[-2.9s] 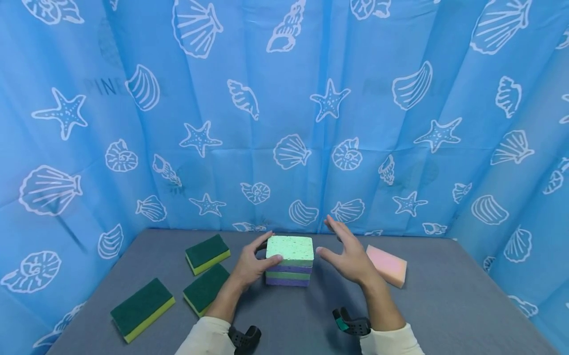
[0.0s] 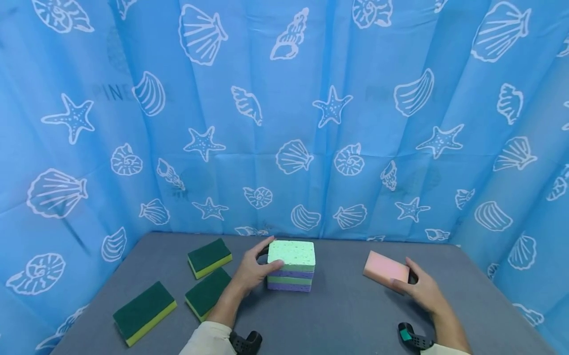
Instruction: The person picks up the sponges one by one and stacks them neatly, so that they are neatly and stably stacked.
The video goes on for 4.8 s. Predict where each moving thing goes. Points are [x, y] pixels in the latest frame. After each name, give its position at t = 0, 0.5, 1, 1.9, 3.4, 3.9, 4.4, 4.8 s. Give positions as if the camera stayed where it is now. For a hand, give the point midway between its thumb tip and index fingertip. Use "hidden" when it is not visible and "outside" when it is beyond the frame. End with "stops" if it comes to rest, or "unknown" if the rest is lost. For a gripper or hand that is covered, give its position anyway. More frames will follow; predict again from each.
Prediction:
pink sponge: [386, 270] [386, 271] [386, 262] [385, 242] [346, 232] [324, 230] [309, 232] [301, 234]
right hand: [405, 267] [402, 271] [404, 263] [402, 242] [365, 232] [343, 230] [328, 231] [318, 232]

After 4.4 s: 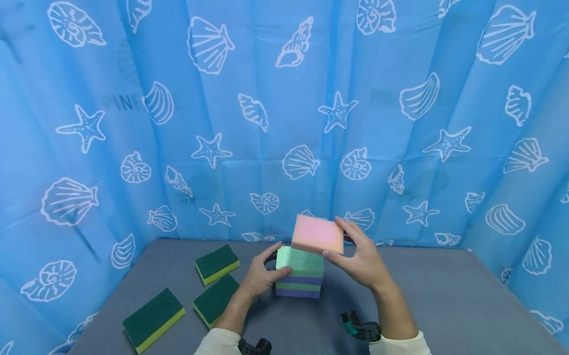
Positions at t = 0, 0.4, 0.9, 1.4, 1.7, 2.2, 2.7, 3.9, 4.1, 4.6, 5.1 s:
pink sponge: [317, 236] [309, 239] [302, 245] [301, 250] stops
left hand: [291, 255] [292, 254] [291, 254] [291, 255] [290, 256] [291, 254] [290, 255] [286, 251] [276, 248] [208, 257] [148, 286]
right hand: [336, 235] [325, 236] [318, 243] stops

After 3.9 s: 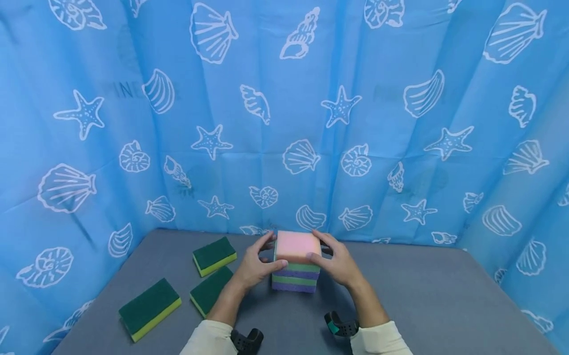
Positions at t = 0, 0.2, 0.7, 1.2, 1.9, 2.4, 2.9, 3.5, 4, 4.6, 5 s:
green and yellow scouring sponge: [150, 310] [150, 310] [150, 310] [150, 310] [150, 310] [153, 312] [154, 308] [153, 303] [164, 294] [187, 282] [204, 274]
left hand: [285, 245] [275, 242] [206, 249] [145, 277] [139, 301] [139, 314] [136, 315] [134, 306] [147, 293] [170, 278] [187, 267]

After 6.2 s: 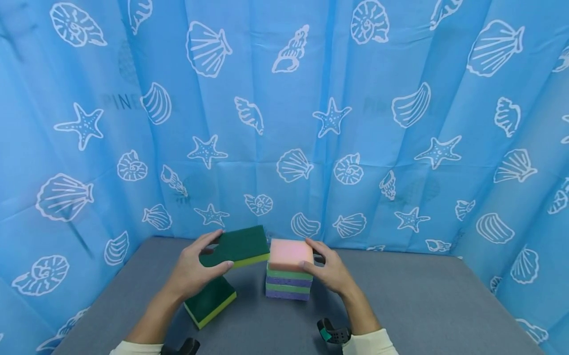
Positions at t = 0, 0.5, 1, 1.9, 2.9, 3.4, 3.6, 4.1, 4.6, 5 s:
green and yellow scouring sponge: [244, 248] [260, 245] [275, 243] [288, 246] [292, 246] stops
left hand: [234, 245] [250, 243] [265, 240] [279, 240] [285, 238] stops
right hand: [309, 250] [309, 250] [308, 249] [309, 250] [307, 248] [307, 248] [308, 249] [309, 250] [319, 234] [314, 233]

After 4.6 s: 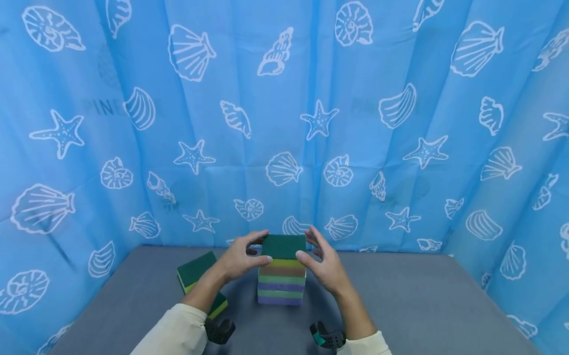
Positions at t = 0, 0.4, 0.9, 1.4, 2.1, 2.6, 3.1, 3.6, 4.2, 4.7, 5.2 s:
green and yellow scouring sponge: [218, 305] [218, 305] [218, 305] [218, 305] [218, 305] [218, 305] [218, 305] [218, 305] [180, 317] stops
left hand: [277, 243] [276, 243] [271, 237] [248, 233] [204, 257] [186, 279] [184, 294] [191, 305] [195, 311] [196, 312] [193, 306]

